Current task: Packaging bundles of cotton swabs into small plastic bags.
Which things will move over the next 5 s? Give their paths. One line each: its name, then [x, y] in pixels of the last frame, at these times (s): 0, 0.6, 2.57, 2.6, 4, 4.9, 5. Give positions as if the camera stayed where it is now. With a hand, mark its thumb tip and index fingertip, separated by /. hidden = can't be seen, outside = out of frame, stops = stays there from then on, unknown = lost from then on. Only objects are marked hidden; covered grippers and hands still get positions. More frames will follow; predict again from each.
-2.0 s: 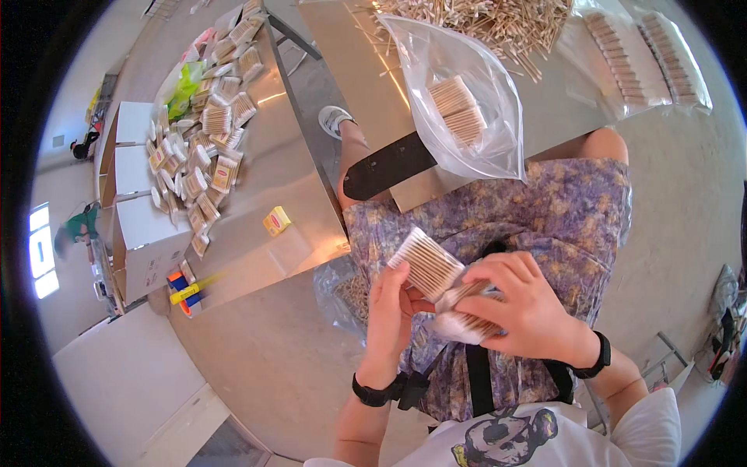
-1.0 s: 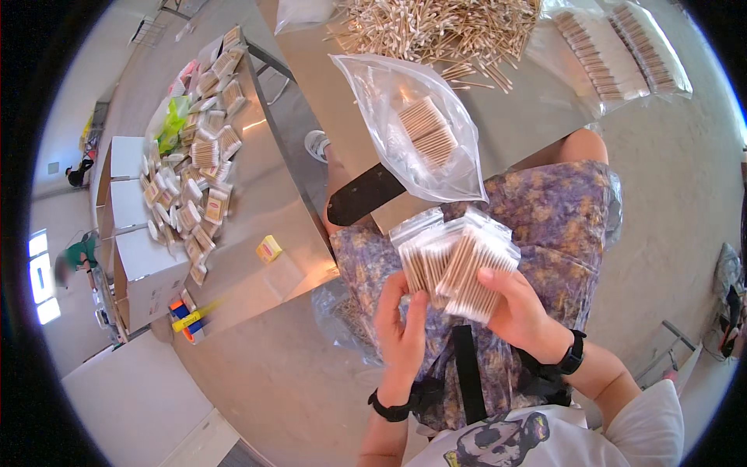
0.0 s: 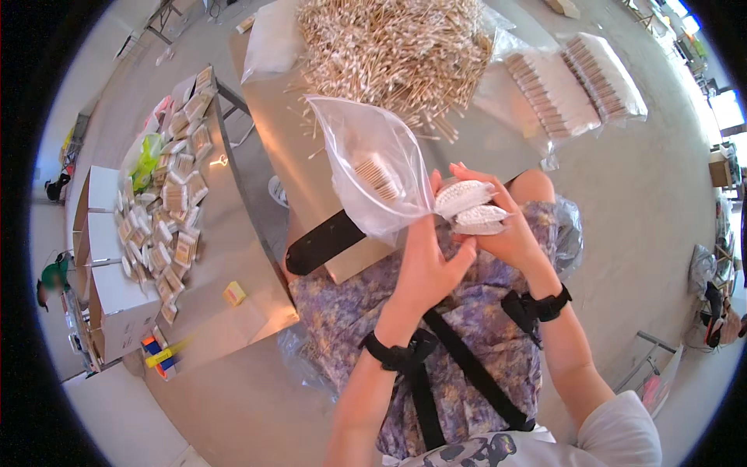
large clear zip bag: [373, 166] [393, 160] [314, 235] [316, 234] [340, 227] [316, 238] [317, 234]
small pack of cotton swabs: [462, 194] [453, 174] hidden hidden hidden hidden hidden
bunch of cotton swab packs: [479, 215] [459, 194] [419, 177] [420, 178] [368, 202] [360, 199] [364, 193]
left hand: [467, 242]/[433, 178] [472, 219]/[432, 167] [408, 222]/[351, 177] [411, 222]/[356, 176] [401, 235]/[413, 233] [392, 245]/[372, 233] [391, 247]/[369, 232]
right hand: [453, 236]/[458, 174] [447, 214]/[453, 158] [447, 212]/[420, 154] [443, 211]/[417, 152] [376, 224]/[366, 183] [367, 214]/[352, 172] [370, 210]/[357, 167]

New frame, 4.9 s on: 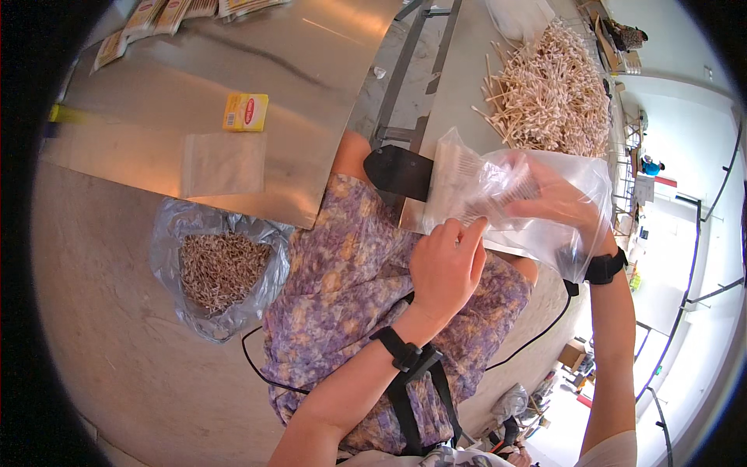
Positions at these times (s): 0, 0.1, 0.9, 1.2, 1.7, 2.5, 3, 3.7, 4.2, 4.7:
large clear zip bag: [517, 204] [519, 203] [512, 192] [513, 192] [513, 190] [509, 194] [505, 194] [509, 190] [513, 187] [510, 182]
bunch of cotton swab packs: [496, 189] [498, 187] [484, 179] [485, 180] [483, 180] [466, 189] [460, 184] [468, 171] [467, 173] [459, 180]
left hand: [479, 242]/[480, 220] [478, 242]/[482, 219] [472, 242]/[475, 219] [471, 243]/[476, 217] [517, 250]/[519, 216] [536, 208]/[542, 195] [532, 203]/[531, 194] [524, 201]/[523, 194] [531, 203]/[531, 187] [523, 174]/[517, 157]
right hand: [508, 211]/[500, 163] [506, 208]/[502, 162] [497, 191]/[489, 143] [498, 194]/[498, 148] [498, 208]/[504, 177] [503, 216]/[498, 194] [495, 193]/[487, 158] [506, 192]/[498, 155] [530, 179]/[526, 155] [506, 166]/[497, 140]

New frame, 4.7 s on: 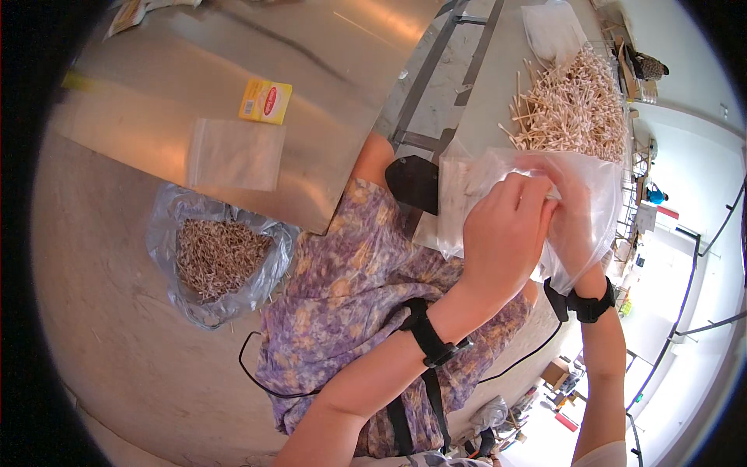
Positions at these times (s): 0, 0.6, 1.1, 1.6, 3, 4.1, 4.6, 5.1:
large clear zip bag: [531, 208] [528, 220] [531, 211] [563, 252] [507, 244] [523, 241] [508, 224] [495, 223]
bunch of cotton swab packs: [481, 198] [472, 205] [516, 217] [564, 249] [501, 243] [507, 242] [497, 228] [475, 231]
left hand: [545, 203]/[543, 185] [551, 237]/[552, 228] [470, 172]/[471, 142] [514, 250]/[544, 191] [503, 252]/[496, 251] [566, 238]/[552, 224] [561, 266]/[546, 238] [501, 261]/[501, 240]
right hand: [528, 191]/[523, 164] [520, 221]/[507, 178] [541, 250]/[561, 224] [607, 261]/[612, 244] [530, 238]/[523, 213] [545, 249]/[543, 227] [555, 310]/[588, 260] [570, 337]/[607, 289]

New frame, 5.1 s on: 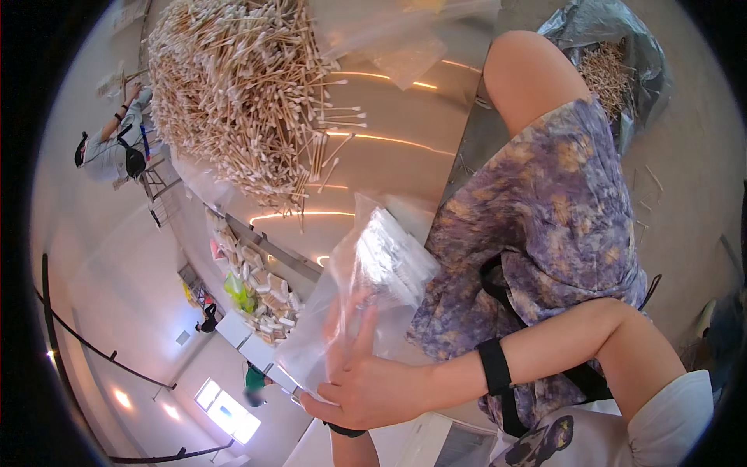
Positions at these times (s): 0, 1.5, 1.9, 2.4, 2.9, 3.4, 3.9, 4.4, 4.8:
large clear zip bag: [356, 292] [369, 273] [369, 274] [360, 271] [318, 334] [410, 259] [361, 313] [333, 309] [356, 275]
bunch of cotton swab packs: [383, 266] [396, 258] [397, 255] [376, 241] [326, 324] [401, 256] [356, 309] hidden hidden
left hand: [373, 313]/[364, 293] [410, 305]/[378, 264] [402, 314]/[375, 276] [378, 329]/[360, 296] [291, 357]/[274, 341] [365, 237]/[342, 229] [358, 324]/[327, 306] [333, 349]/[289, 331] [331, 391]/[262, 347]
right hand: [344, 408]/[307, 393] [336, 381]/[300, 370] [337, 386]/[300, 376] [323, 388]/[289, 384] [316, 313]/[279, 276] [346, 217]/[339, 193] [326, 195]/[309, 156] [371, 320]/[363, 305] [407, 268]/[383, 239]

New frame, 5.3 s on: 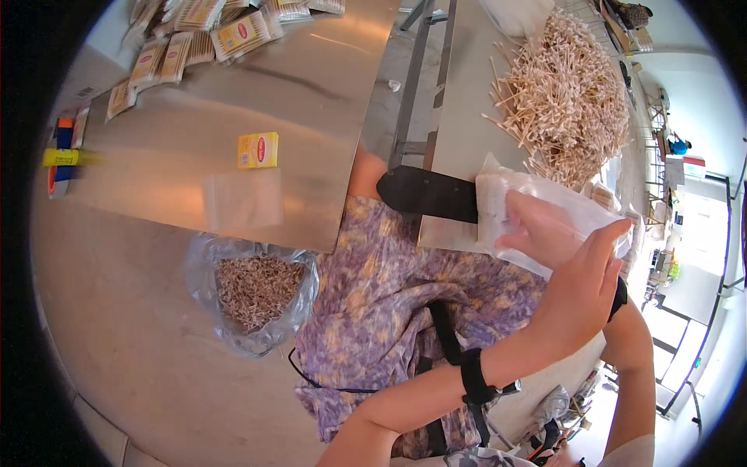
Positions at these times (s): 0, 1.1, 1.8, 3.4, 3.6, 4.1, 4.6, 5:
large clear zip bag: [544, 222] [579, 219] [579, 219] [573, 215] [580, 260] [564, 270] [534, 254] [529, 254]
stack of cotton swab packs: hidden [243, 35] [467, 300] [556, 393] [576, 374] [620, 344] [547, 268] [526, 251]
left hand: [614, 262]/[617, 218] [263, 55]/[248, 21] [444, 300]/[435, 241] [601, 166]/[605, 124] [602, 227]/[611, 190] [578, 280]/[574, 256] [592, 319]/[611, 273] [586, 317]/[600, 269]
right hand: [502, 244]/[518, 220] [631, 291]/[626, 289] [490, 334]/[511, 266] [529, 414]/[549, 365] [541, 394]/[572, 346] [578, 358]/[604, 312] [531, 296]/[530, 264] [515, 266]/[507, 241]

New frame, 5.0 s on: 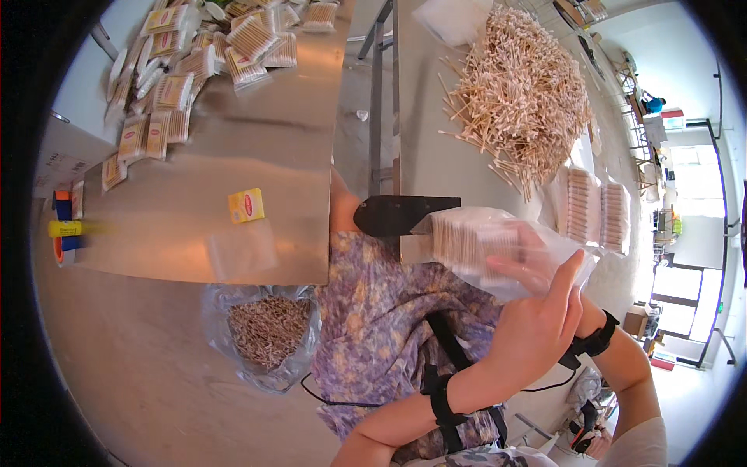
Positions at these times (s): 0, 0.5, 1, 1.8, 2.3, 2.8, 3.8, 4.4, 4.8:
large clear zip bag: [504, 250] [504, 248] [511, 248] [509, 245] [514, 246] [567, 252] [502, 228] [514, 231] [496, 226]
stack of cotton swab packs: [493, 249] [480, 248] [484, 241] [499, 229] [498, 230] [563, 230] [495, 225] [504, 229] [487, 223]
left hand: [569, 297]/[572, 248] [565, 292]/[565, 245] [574, 302]/[577, 253] [468, 240]/[459, 200] [462, 237]/[457, 202] [509, 280]/[530, 253] [483, 263]/[499, 229] [483, 261]/[513, 220] [455, 252]/[481, 221]
right hand: [492, 264]/[481, 242] [532, 282]/[532, 244] [529, 282]/[526, 261] [511, 235]/[510, 204] [512, 240]/[525, 209] [585, 269]/[618, 247] [555, 263]/[567, 249] [591, 254]/[593, 248] [595, 272]/[594, 263]

